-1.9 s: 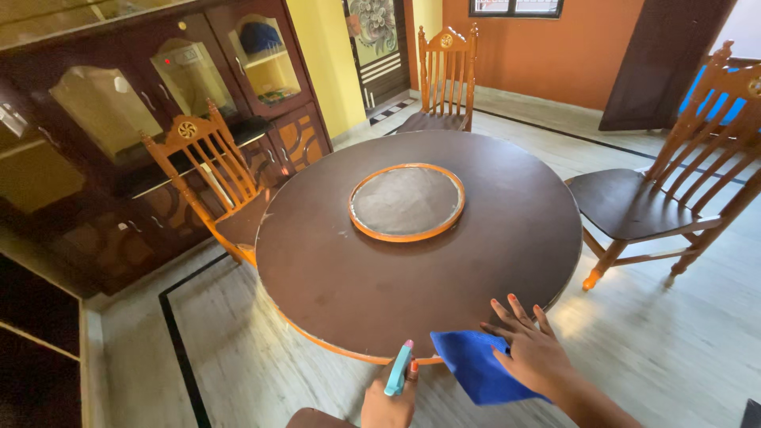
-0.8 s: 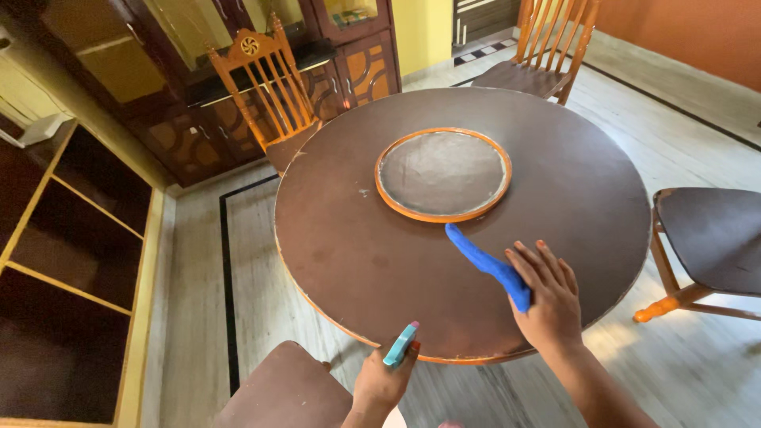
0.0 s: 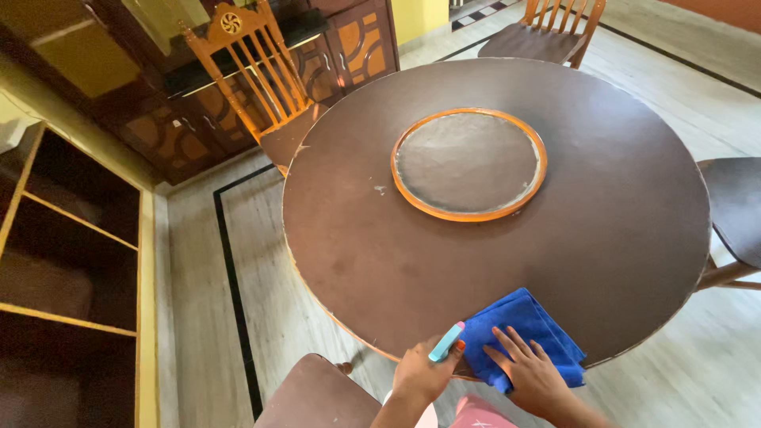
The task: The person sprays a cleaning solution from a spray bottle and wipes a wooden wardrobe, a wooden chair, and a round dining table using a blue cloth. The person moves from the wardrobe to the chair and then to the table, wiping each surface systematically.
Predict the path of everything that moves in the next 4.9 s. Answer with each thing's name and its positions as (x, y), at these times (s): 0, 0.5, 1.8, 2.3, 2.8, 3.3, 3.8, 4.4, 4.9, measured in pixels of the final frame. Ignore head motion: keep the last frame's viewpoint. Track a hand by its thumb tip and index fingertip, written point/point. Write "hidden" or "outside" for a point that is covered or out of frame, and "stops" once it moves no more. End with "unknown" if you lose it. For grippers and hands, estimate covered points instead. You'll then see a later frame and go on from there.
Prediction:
blue cloth: (521, 338) (515, 336) (581, 309) (601, 264) (557, 249) (455, 269) (505, 261) (560, 274) (557, 291)
white spray bottle with teal nozzle: (441, 353) (417, 321) (460, 269) (457, 292) (434, 313) (411, 325) (409, 326) (409, 331) (422, 330)
left hand: (462, 345)/(455, 343) (436, 311)/(429, 314) (484, 256)/(469, 279) (477, 284)/(467, 291) (454, 305)/(443, 311) (432, 317)/(424, 319) (431, 318)/(423, 324) (431, 322)/(424, 324) (444, 324)/(435, 325)
right hand: (498, 383)/(484, 345) (494, 393)/(477, 343) (548, 340)/(542, 301) (556, 274)/(567, 249) (520, 261)/(524, 236) (420, 283)/(422, 257) (493, 255)/(507, 237) (539, 297)/(546, 271) (576, 303)/(589, 301)

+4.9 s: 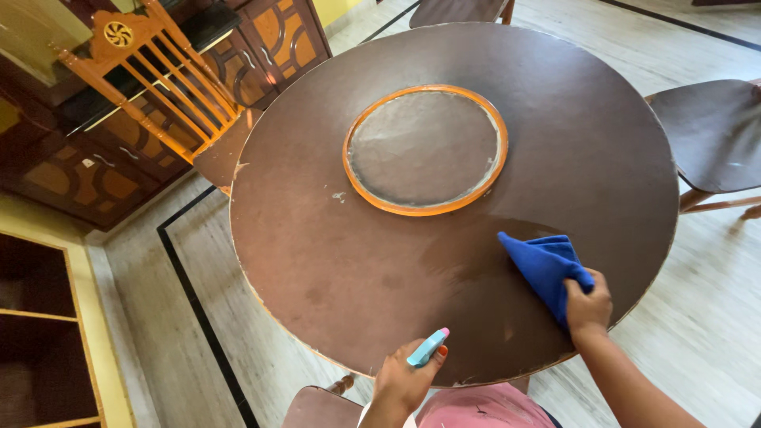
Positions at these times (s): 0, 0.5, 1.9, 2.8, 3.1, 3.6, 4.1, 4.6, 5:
blue cloth: (548, 269) (585, 279) (469, 280) (521, 228) (612, 237) (564, 268) (469, 319) (609, 294) (610, 298)
white spray bottle with teal nozzle: (422, 358) (449, 347) (431, 334) (457, 307) (455, 312) (435, 331) (429, 340) (461, 323) (444, 313)
left hand: (446, 348)/(435, 346) (474, 340)/(465, 341) (453, 322)/(442, 320) (479, 298)/(471, 302) (477, 304)/(469, 307) (459, 321)/(449, 322) (453, 329)/(446, 328) (487, 315)/(475, 317) (470, 303)/(459, 310)
right hand: (570, 278)/(581, 272) (620, 303)/(634, 272) (461, 293)/(446, 269) (501, 236)/(491, 214) (590, 237)/(587, 208) (535, 273)/(531, 242) (449, 337)/(430, 306) (574, 293)/(578, 264) (573, 298)/(576, 270)

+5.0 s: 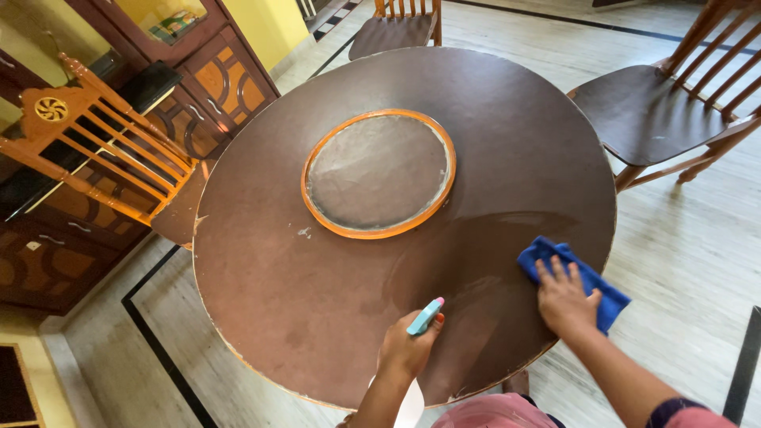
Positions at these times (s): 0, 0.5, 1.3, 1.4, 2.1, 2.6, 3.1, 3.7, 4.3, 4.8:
blue cloth: (574, 282) (485, 344) (541, 257) (517, 253) (492, 213) (615, 177) (487, 199) (561, 159) (561, 157) (486, 176)
white spray bottle with teal nozzle: (421, 329) (420, 344) (423, 310) (425, 305) (458, 262) (484, 228) (461, 237) (467, 215) (473, 212) (459, 191)
left hand: (442, 314)/(435, 322) (440, 331)/(438, 334) (442, 297)/(435, 304) (443, 294)/(436, 294) (473, 251)/(465, 254) (502, 216)/(493, 225) (477, 224)/(473, 233) (486, 197)/(479, 214) (492, 197)/(485, 210) (477, 181)/(469, 186)
right hand: (542, 288)/(540, 261) (460, 370)/(446, 340) (520, 251)/(519, 229) (494, 255)/(492, 231) (476, 231)/(465, 206) (587, 179)/(594, 158) (467, 204)/(467, 183) (540, 158)/(536, 141) (535, 155)/(540, 135) (465, 180)/(462, 162)

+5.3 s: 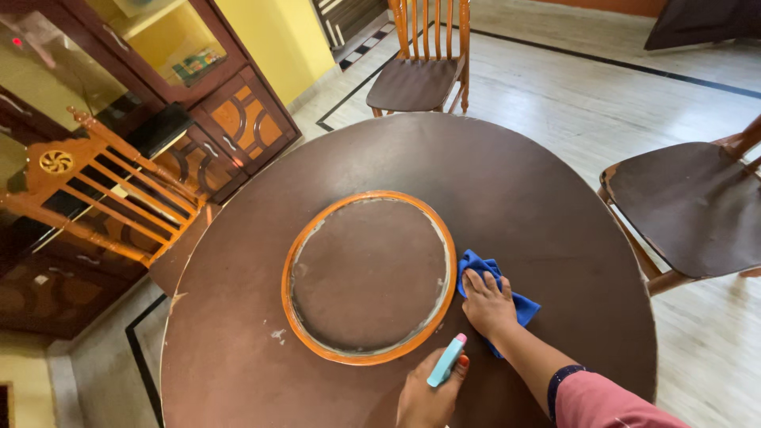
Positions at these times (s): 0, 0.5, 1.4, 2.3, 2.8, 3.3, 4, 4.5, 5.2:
blue cloth: (495, 295) (545, 257) (513, 254) (603, 204) (535, 247) (499, 256) (572, 183) (550, 178) (502, 189)
white spray bottle with teal nozzle: (444, 369) (489, 328) (498, 315) (503, 312) (489, 342) (476, 343) (507, 270) (512, 248) (511, 232)
left hand: (466, 362)/(459, 357) (514, 308)/(504, 315) (516, 299)/(505, 300) (520, 294)/(510, 296) (510, 325)/(499, 323) (496, 332)/(487, 325) (522, 251)/(512, 257) (524, 229)/(509, 236) (520, 213)/(507, 220)
right hand: (467, 302)/(466, 273) (523, 272)/(511, 244) (501, 262)/(485, 241) (582, 207)/(570, 186) (517, 249)/(501, 227) (491, 270)/(471, 251) (557, 194)/(541, 177) (533, 185)/(517, 169) (491, 204)/(473, 190)

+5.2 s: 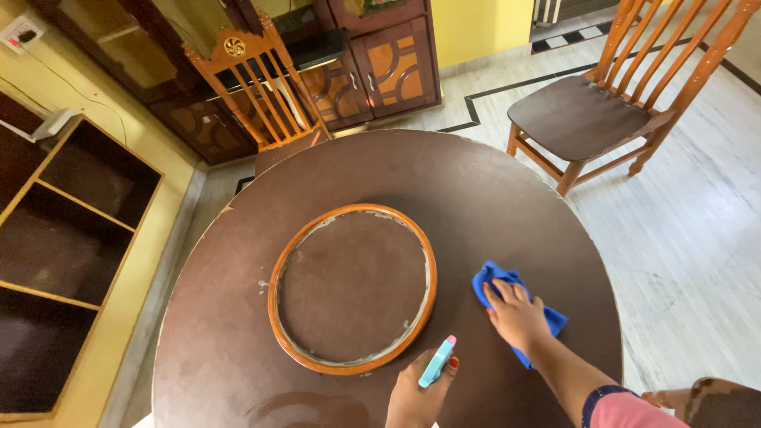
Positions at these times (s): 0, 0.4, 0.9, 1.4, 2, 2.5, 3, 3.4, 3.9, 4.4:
blue cloth: (516, 309) (611, 304) (491, 348) (482, 361) (524, 311) (601, 265) (469, 292) (548, 235) (520, 243) (500, 278)
white spray bottle with teal nozzle: (434, 370) (435, 378) (426, 408) outside (455, 386) (481, 350) (476, 336) (478, 342) (484, 349) (461, 396)
left hand: (454, 362)/(448, 354) (458, 369)/(453, 370) (451, 402)/(446, 387) (430, 426)/(426, 407) (478, 380)/(467, 364) (503, 335)/(493, 336) (496, 323)/(485, 316) (497, 331)/(487, 324) (506, 338)/(495, 328) (482, 384)/(470, 368)
right hand: (491, 314)/(487, 287) (579, 299)/(584, 273) (464, 349)/(466, 318) (455, 393)/(453, 358) (504, 340)/(497, 312) (588, 275)/(588, 251) (480, 312)/(458, 296) (546, 253)/(537, 233) (521, 260)/(511, 239) (506, 295)/(490, 279)

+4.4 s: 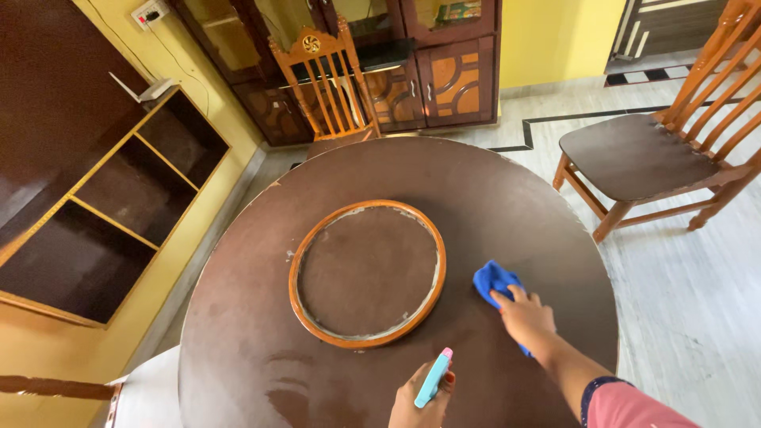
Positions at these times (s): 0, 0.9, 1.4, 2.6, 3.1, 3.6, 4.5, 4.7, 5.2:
blue cloth: (502, 294) (462, 296) (475, 265) (471, 242) (585, 206) (466, 258) (574, 205) (571, 188) (480, 242)
white spray bottle with teal nozzle: (430, 384) (447, 334) (463, 305) (481, 256) (480, 245) (477, 257) (509, 243) (515, 235) (513, 234)
left hand: (452, 377)/(446, 362) (467, 322)/(455, 313) (479, 295)/(467, 289) (500, 238)/(489, 236) (501, 227)/(490, 230) (495, 242)/(491, 248) (525, 231)/(514, 233) (531, 221)/(518, 224) (528, 222)/(509, 217)
right hand: (504, 311)/(492, 293) (479, 320)/(464, 308) (495, 282)/(477, 272) (487, 261)/(471, 248) (575, 213)/(575, 197) (482, 292)/(465, 270) (572, 218)/(567, 199) (567, 197)/(565, 180) (503, 256)/(485, 250)

